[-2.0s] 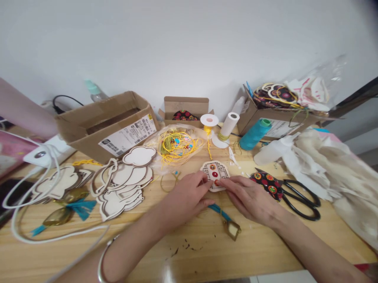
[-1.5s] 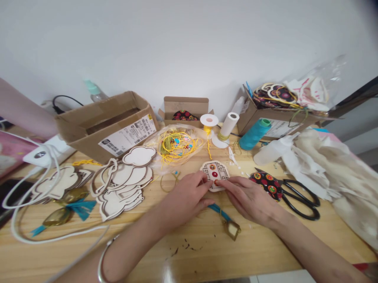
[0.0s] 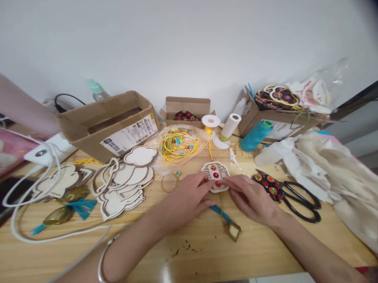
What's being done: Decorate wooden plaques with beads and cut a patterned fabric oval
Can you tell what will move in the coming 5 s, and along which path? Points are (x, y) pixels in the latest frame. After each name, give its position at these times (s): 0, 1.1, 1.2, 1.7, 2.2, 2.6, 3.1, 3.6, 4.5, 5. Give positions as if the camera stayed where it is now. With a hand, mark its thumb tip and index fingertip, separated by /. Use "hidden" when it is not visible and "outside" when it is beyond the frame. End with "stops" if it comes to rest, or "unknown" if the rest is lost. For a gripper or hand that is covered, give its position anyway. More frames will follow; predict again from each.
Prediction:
wooden plaque ornament with bell and tassel: (216, 175) (216, 175) (216, 176) (218, 173) (229, 168) (195, 157) (168, 145) (169, 146) outside (24, 197)
left hand: (215, 201)/(217, 188) (212, 189)/(214, 183) (206, 181)/(207, 175) (208, 181)/(209, 166) (178, 173)/(177, 149) (184, 175)/(172, 132) (145, 143)/(176, 137) (144, 142)/(174, 137) outside/(10, 229) outside
right hand: (234, 188)/(222, 180) (238, 183)/(231, 170) (231, 187)/(230, 165) (226, 184)/(231, 160) (233, 191)/(297, 178) unknown

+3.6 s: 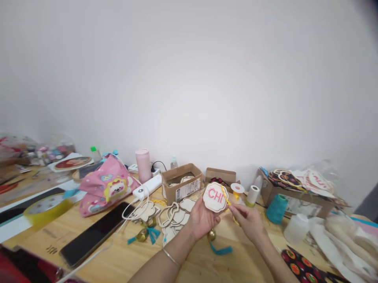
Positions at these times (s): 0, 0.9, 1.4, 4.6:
wooden plaque ornament with bell and tassel: (216, 197) (163, 206) (149, 209) hidden
left hand: (204, 192)/(218, 192) (144, 242)/(152, 220) (125, 231)/(123, 210) unknown

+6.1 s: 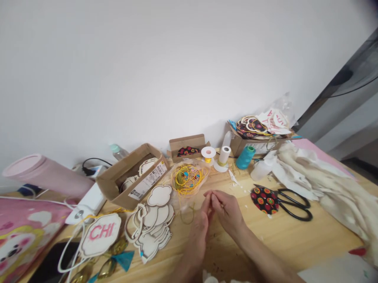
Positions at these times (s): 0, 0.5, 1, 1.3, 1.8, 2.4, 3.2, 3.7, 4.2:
left hand: (204, 210)/(211, 194) (207, 211)/(216, 196) (226, 218)/(220, 190) (239, 203)/(229, 172) (217, 196)/(220, 177) (210, 190)/(221, 178) (207, 188)/(219, 176) (223, 195)/(221, 177) (224, 198)/(222, 178)
right hand: (212, 194)/(204, 202) (216, 192)/(208, 201) (222, 191)/(214, 191) (230, 176)/(221, 175) (219, 181)/(211, 178) (220, 180)/(213, 178) (218, 180)/(209, 181) (219, 182)/(215, 185) (220, 182)/(217, 188)

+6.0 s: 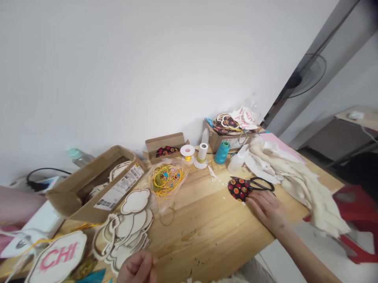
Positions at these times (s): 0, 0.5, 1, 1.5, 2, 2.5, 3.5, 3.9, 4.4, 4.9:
black patterned fabric oval: (239, 189) (240, 187) (225, 193) (207, 200) (194, 203) (188, 204) (188, 208) (191, 206) (189, 208) (191, 204)
right hand: (249, 197)/(246, 195) (247, 185)/(247, 186) unknown

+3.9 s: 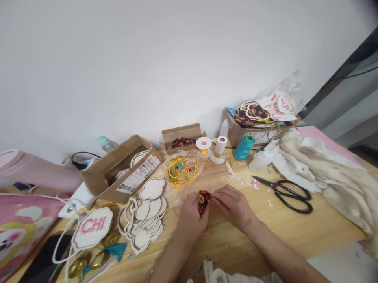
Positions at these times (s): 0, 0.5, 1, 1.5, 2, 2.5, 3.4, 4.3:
left hand: (207, 200)/(209, 201) (208, 203)/(205, 213) (211, 202)/(212, 205) (213, 204)/(212, 213) (211, 201)/(213, 206) (212, 205)/(216, 212) (209, 205)/(212, 199) (206, 198)/(207, 203)
right hand: (214, 196)/(209, 199) (214, 202)/(209, 207) (216, 196)/(212, 201) (214, 199)/(215, 205) (220, 190)/(219, 194) (216, 199)/(212, 206) (230, 197)/(231, 201) (215, 219)/(209, 220)

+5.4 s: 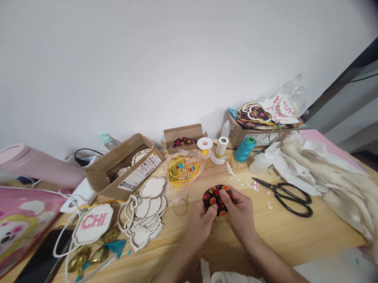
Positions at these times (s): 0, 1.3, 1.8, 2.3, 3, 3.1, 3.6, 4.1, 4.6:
black patterned fabric oval: (217, 200) (221, 197) (222, 193) (231, 188) (233, 188) (230, 189) (210, 191) (208, 196) (207, 186)
black scissors: (282, 194) (282, 194) (282, 194) (282, 194) (282, 194) (282, 194) (278, 192) (281, 221) (230, 181)
left hand: (218, 204)/(214, 212) (226, 201)/(221, 216) (222, 206)/(224, 216) (185, 163)/(188, 166) unknown
right hand: (220, 190)/(218, 202) (224, 187)/(221, 194) (226, 187)/(226, 199) (235, 181)/(229, 186) (235, 181)/(227, 181) (232, 182)/(224, 185) (292, 202)/(284, 193) (271, 215)/(258, 200) (217, 180)/(224, 172)

